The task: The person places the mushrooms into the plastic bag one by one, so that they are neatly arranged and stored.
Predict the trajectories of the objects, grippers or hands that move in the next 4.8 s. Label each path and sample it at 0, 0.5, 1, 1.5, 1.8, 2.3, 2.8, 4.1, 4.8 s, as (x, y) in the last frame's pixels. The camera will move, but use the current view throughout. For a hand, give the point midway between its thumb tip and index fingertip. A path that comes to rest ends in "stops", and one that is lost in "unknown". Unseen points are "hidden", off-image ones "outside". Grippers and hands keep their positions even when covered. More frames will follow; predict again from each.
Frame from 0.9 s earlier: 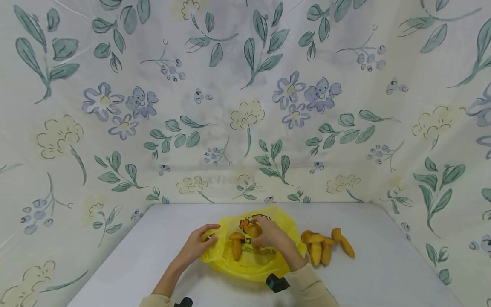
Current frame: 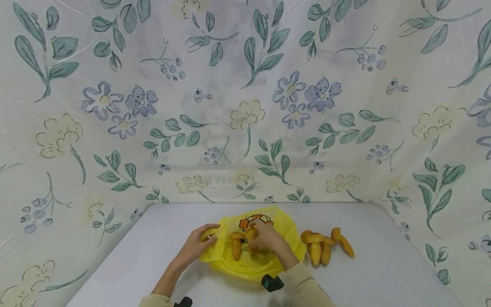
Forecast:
right hand: (237, 234) (238, 234) (250, 224) (271, 219) (290, 220) (312, 226) (319, 228) (324, 235) (325, 236)

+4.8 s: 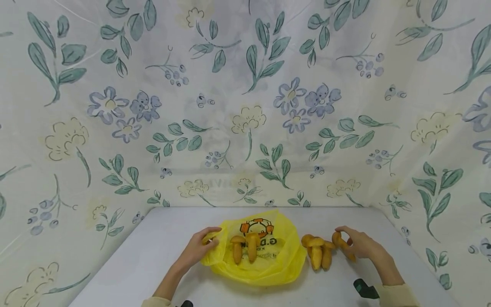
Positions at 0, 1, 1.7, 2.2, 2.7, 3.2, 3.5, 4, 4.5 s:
right hand: (326, 240) (328, 240) (328, 239) (329, 240) (329, 239) (329, 238) (328, 236) (328, 234) (327, 230)

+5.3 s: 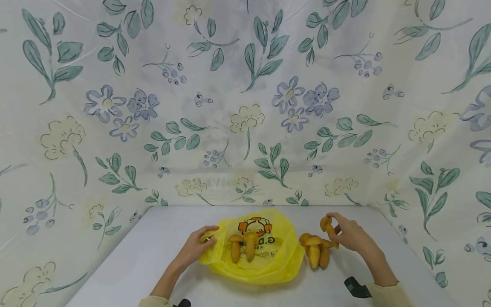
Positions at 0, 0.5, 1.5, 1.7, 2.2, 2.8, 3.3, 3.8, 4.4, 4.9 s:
slender orange-brown mushroom: (331, 231) (315, 225) (295, 223) (291, 220) (285, 222) (283, 224) (282, 224) (279, 226) (274, 230) (269, 235)
right hand: (315, 226) (300, 221) (282, 217) (278, 216) (272, 216) (269, 218) (269, 218) (265, 220) (261, 225) (255, 229)

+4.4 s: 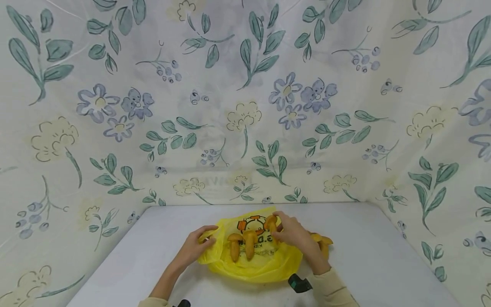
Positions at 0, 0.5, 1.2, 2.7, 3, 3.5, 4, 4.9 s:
slender orange-brown mushroom: (273, 229) (268, 234) (268, 238) (268, 240) stops
right hand: (259, 223) (254, 228) (255, 232) (254, 234) (253, 234) (255, 225) (266, 222) (300, 212)

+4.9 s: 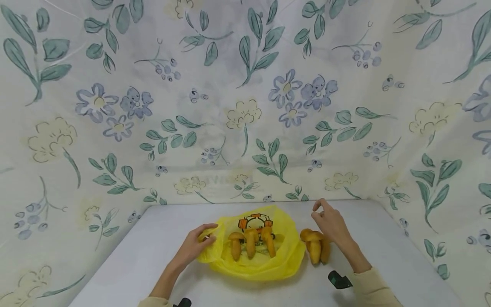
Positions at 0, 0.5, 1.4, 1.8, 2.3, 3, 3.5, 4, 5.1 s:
wide-capped orange-brown mushroom: (315, 246) (315, 246) (315, 246) (315, 245) (316, 245) (318, 243) (320, 240) (319, 239) (313, 230)
right hand: (301, 211) (303, 216) (296, 235) (296, 238) (297, 239) (299, 237) (302, 235) (301, 234) (295, 224)

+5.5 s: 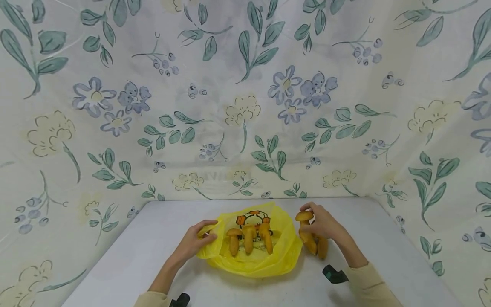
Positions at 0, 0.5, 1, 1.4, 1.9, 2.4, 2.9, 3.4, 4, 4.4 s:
wide-capped orange-brown mushroom: (305, 224) (301, 223) (298, 220) (294, 218) (287, 218) (278, 221) (274, 228) (278, 232) (280, 233) (278, 236)
right hand: (288, 219) (284, 217) (281, 214) (277, 212) (271, 212) (262, 216) (258, 222) (262, 226) (265, 228) (266, 230)

